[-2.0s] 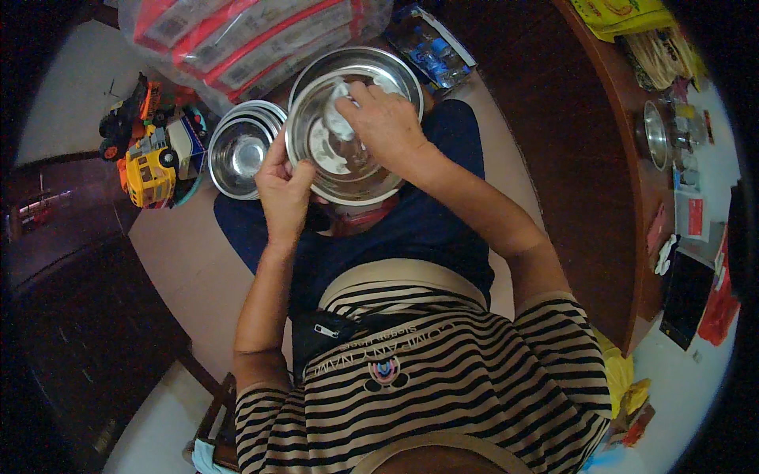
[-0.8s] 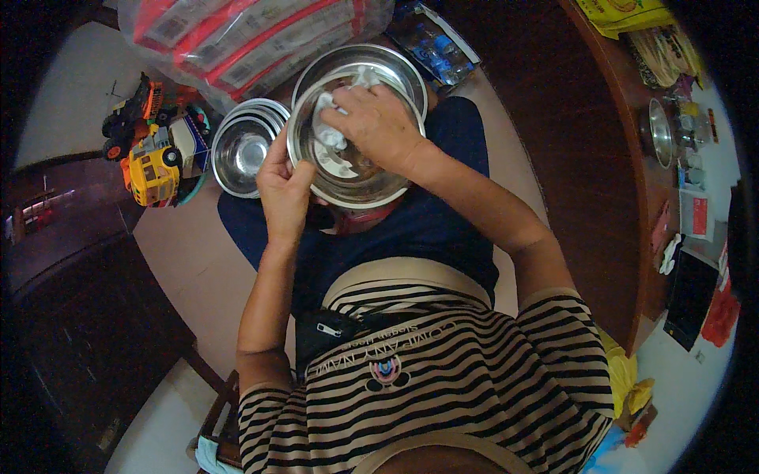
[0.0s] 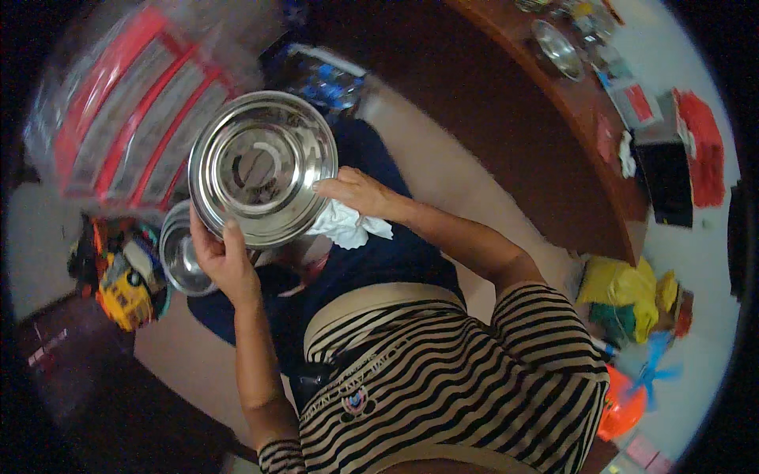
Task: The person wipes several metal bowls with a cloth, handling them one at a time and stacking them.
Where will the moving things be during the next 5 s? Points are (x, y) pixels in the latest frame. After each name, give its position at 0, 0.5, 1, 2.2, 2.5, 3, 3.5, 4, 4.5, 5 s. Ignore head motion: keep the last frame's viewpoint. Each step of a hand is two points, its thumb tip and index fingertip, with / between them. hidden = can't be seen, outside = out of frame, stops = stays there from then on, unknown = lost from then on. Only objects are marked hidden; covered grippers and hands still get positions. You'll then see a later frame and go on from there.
white cloth: (349, 224) (561, 73) (571, 82) (254, 191) (248, 146) (247, 166) (246, 168) (244, 171) (241, 183) (251, 177)
shiny wide-rimmed steel bowl: (262, 168) (576, 34) (567, 49) (561, 51) stops
shallow steel bowl: (273, 168) (273, 168) (273, 168) (274, 183) (262, 186) (258, 199) (255, 202) stops
left hand: (226, 217)/(191, 198) (260, 210)/(267, 219) (261, 198)/(259, 205) (251, 201)/(241, 191) (232, 202)/(219, 184) (223, 217)/(211, 194) (220, 220)/(205, 197) (221, 220)/(205, 196) (224, 221)/(207, 199) (227, 221)/(207, 198)
right hand: (318, 190)/(319, 198) (571, 58)/(562, 60) (564, 63)/(551, 66) (268, 205)/(258, 194) (258, 172)/(249, 166) (249, 184)/(238, 175) (248, 184)/(236, 176) (247, 194)/(234, 185) (245, 204)/(230, 189) (243, 195)/(237, 168)

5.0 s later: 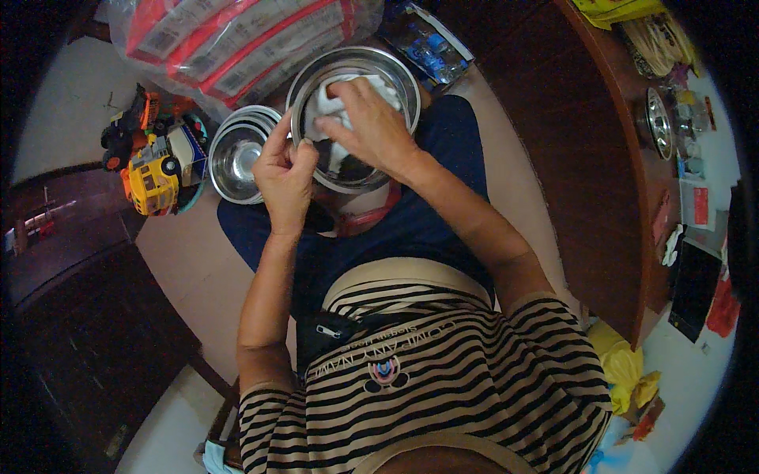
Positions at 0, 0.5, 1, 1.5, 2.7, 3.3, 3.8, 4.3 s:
white cloth: (346, 107) (401, 160) (510, 163) (651, 147) (356, 103) (390, 99) (477, 183) (659, 161)
shallow steel bowl: (350, 132) (324, 116) (490, 76) (661, 113) (660, 122) (660, 122) (660, 122) hidden
deep steel bowl: hidden hidden (363, 113) (363, 113) (366, 131) (349, 123) (428, 108) (673, 119)
left hand: (306, 140)/(291, 109) (274, 142)/(257, 115) (371, 140)/(360, 103) (327, 147)/(325, 160) (329, 140)/(317, 153) (315, 138)/(303, 162) (353, 150)/(356, 152) (332, 148)/(349, 155)
right hand: (331, 121)/(335, 92) (379, 155)/(389, 148) (502, 124)/(496, 127) (646, 131)/(636, 124) (351, 135)/(340, 118) (379, 123)/(382, 106) (461, 132)/(455, 140) (675, 140)/(657, 136)

